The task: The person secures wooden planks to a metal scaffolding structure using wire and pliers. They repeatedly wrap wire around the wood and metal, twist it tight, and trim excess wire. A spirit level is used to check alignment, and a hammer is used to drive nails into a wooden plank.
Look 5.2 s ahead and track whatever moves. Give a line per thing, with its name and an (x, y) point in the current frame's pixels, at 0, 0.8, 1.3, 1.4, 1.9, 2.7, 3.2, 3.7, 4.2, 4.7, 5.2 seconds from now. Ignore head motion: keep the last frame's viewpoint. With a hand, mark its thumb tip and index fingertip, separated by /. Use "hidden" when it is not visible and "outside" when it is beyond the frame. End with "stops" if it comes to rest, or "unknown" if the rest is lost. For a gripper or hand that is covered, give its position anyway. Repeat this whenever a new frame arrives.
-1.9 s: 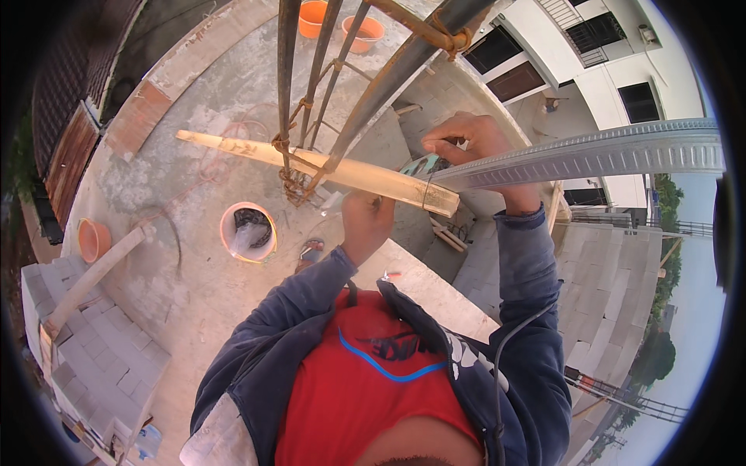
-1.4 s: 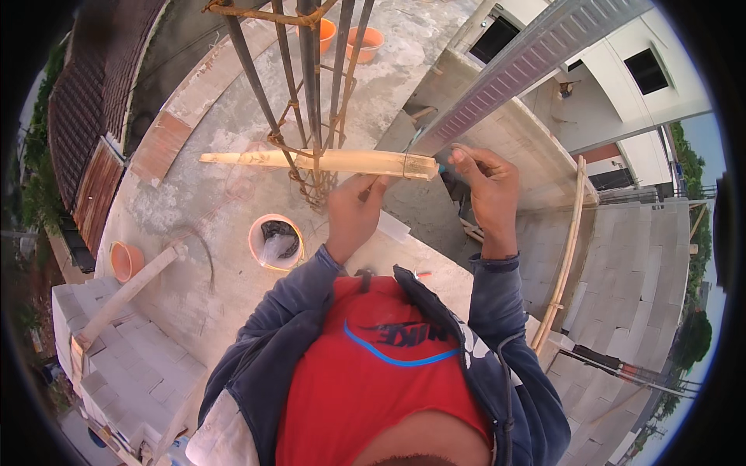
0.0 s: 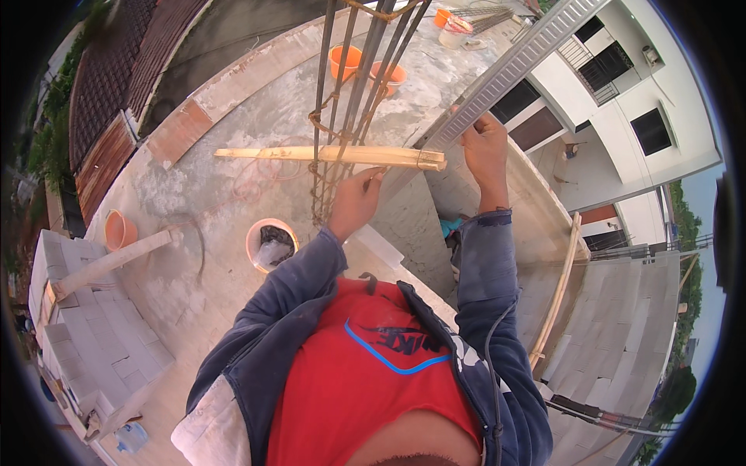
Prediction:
thin steel tie wire: (422, 142) (428, 142) (435, 134) (431, 140) (417, 151) (421, 170) (441, 152) (445, 157) (447, 269) (448, 132) (437, 144)
left hand: (378, 178)/(381, 172) (359, 137)/(355, 123) (380, 152)/(398, 134) (379, 154)/(399, 137) (389, 153)/(392, 143) (405, 199)/(415, 179) (384, 160)/(397, 151) (390, 200)/(406, 182) (409, 231)/(414, 230) (404, 183)/(413, 160) (418, 165)/(424, 137)
right hand: (458, 113)/(454, 114) (490, 169)/(482, 168) (454, 145)/(454, 135) (451, 155)/(448, 145) (428, 181)/(425, 174) (429, 185)/(432, 177) (480, 152)/(481, 144) (428, 199)/(443, 187) (508, 220)/(508, 213) (481, 155)/(478, 148) (465, 153)/(460, 150)

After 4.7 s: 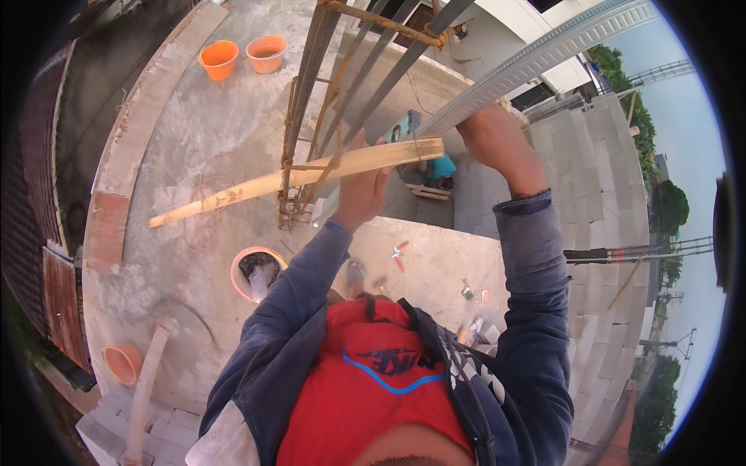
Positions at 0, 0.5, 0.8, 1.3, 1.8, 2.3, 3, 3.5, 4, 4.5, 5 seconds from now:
thin steel tie wire: (414, 103) (407, 119) (411, 124) (431, 134) (428, 135) (424, 148) (424, 160) (421, 157) (419, 165) stops
left hand: (386, 168)/(382, 141) (390, 143)/(388, 116) (391, 138)/(391, 132) (388, 164)/(375, 155) (396, 164)/(389, 156) (402, 169)/(406, 166) (407, 165)/(418, 165) (404, 173)/(416, 170) (399, 177)/(410, 176) stops
right hand: (459, 117)/(451, 109) (444, 121)/(436, 118) (453, 119)/(438, 109) (469, 139)/(459, 136) (473, 126)/(463, 121) (468, 131)/(471, 125) (426, 167)/(420, 177) (419, 165)/(414, 171) (414, 185)/(418, 175) (409, 185)/(413, 173) (416, 198)/(419, 188)

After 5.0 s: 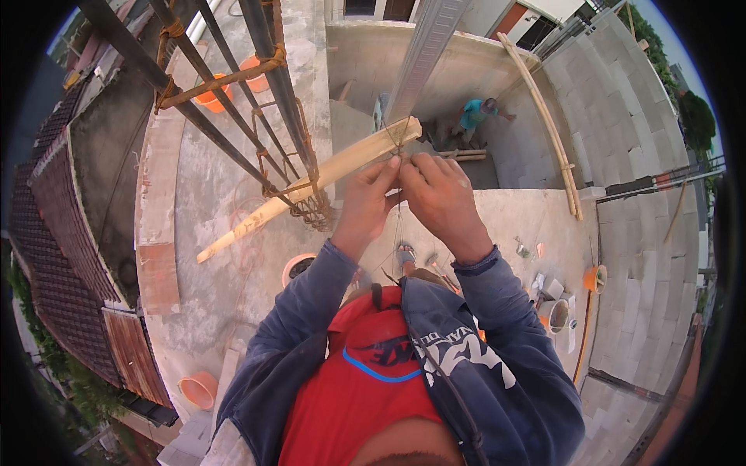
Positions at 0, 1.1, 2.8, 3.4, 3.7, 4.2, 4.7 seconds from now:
black-handled pliers: hidden hidden (450, 326) (450, 331) (474, 295) (457, 207) (427, 191)
thin steel tie wire: (400, 147) (399, 142) hidden hidden (317, 126) (384, 149) (398, 151)
left hand: (392, 161)/(406, 159) (389, 160)/(397, 157) (287, 222)/(287, 208) (280, 190)/(271, 188) (355, 214)/(342, 199) (379, 179)/(388, 170) (389, 183)/(404, 184)
right hand: (412, 181)/(410, 171) (408, 152)/(401, 153) (445, 330)/(447, 332) (445, 336)/(450, 336) (471, 306)/(474, 310) (472, 227)/(470, 216) (437, 225)/(436, 203)

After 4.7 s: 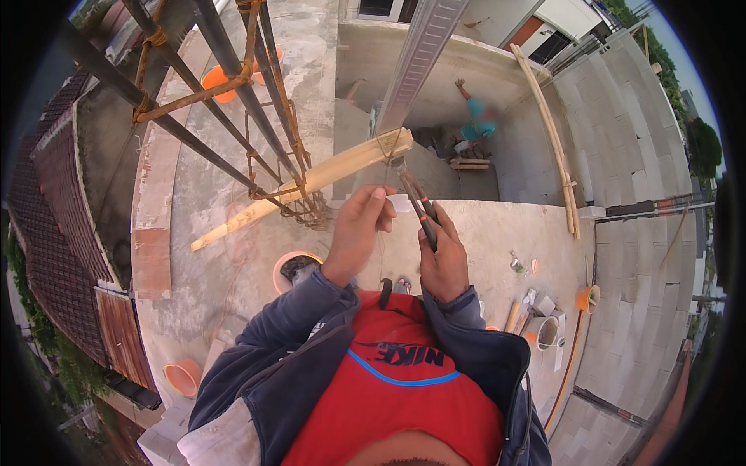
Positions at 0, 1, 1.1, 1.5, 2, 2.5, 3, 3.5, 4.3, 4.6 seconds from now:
black-handled pliers: (417, 202) (411, 211) (411, 211) (417, 206) (418, 207) (409, 209) (407, 210) (405, 211) (395, 202) (384, 199)
left hand: (378, 191)/(393, 194) (387, 196)/(398, 201) (387, 197)/(399, 201) (392, 193)/(404, 199) (392, 193)/(404, 199) (393, 197)/(400, 194) (418, 201)/(413, 216) (426, 176)/(413, 206) (418, 197)/(412, 201) (408, 199)/(391, 207)
right hand: (424, 237)/(425, 215) (404, 240)/(413, 235) (405, 240)/(414, 234) (419, 235)/(430, 232) (415, 238)/(424, 228) (399, 239)/(411, 240) (415, 238)/(414, 258) (393, 267)/(432, 228) (376, 227)/(382, 224) (364, 217)/(367, 212)

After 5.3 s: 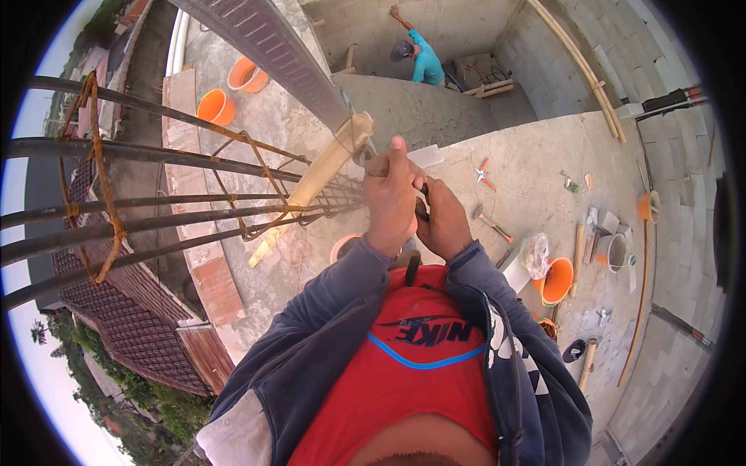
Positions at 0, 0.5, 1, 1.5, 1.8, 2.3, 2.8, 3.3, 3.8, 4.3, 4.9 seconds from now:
black-handled pliers: (396, 185) (393, 176) (394, 181) (393, 185) (394, 185) (402, 173) (398, 166) (396, 165) (394, 170) (414, 184) (453, 198)
thin steel tie wire: (353, 144) (354, 145) (353, 146) (353, 144) (352, 147) (355, 146) (352, 144) (352, 139) (350, 140) (340, 130) (340, 130)
left hand: (396, 141)/(402, 176) (389, 142)/(398, 161) (399, 164)/(400, 167) (393, 145)/(389, 184) (391, 135)/(396, 177) (381, 127)/(394, 169) (405, 163)/(403, 175) (412, 156)/(394, 171) (411, 160)/(394, 179) (385, 163)/(414, 164) (438, 178)/(448, 185)
right hand: (414, 208)/(419, 182) (397, 187)/(404, 173) (400, 212)/(410, 206) (401, 224)/(407, 202) (407, 215)/(431, 176) (419, 198)/(435, 174) (412, 184)/(425, 174) (414, 185)/(423, 176) (408, 194)/(417, 189) (410, 222)/(418, 195) (454, 226)/(456, 209)

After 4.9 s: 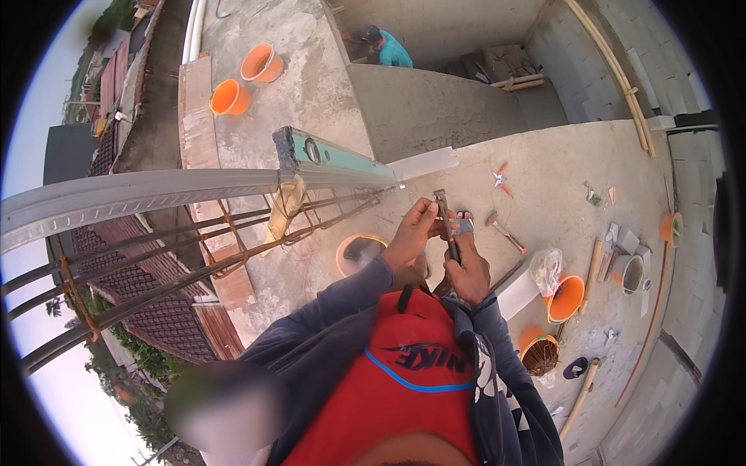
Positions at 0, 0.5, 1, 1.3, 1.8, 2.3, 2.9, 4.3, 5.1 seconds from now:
black-handled pliers: (448, 227) (476, 222) (491, 240) stops
left hand: (432, 204)/(443, 213) (391, 206)/(365, 208) (318, 189)/(290, 191) (311, 187)/(290, 188) stops
right hand: (443, 259)/(450, 238) (472, 235)/(474, 236) (489, 253)/(490, 255) (488, 253)/(488, 255) stops

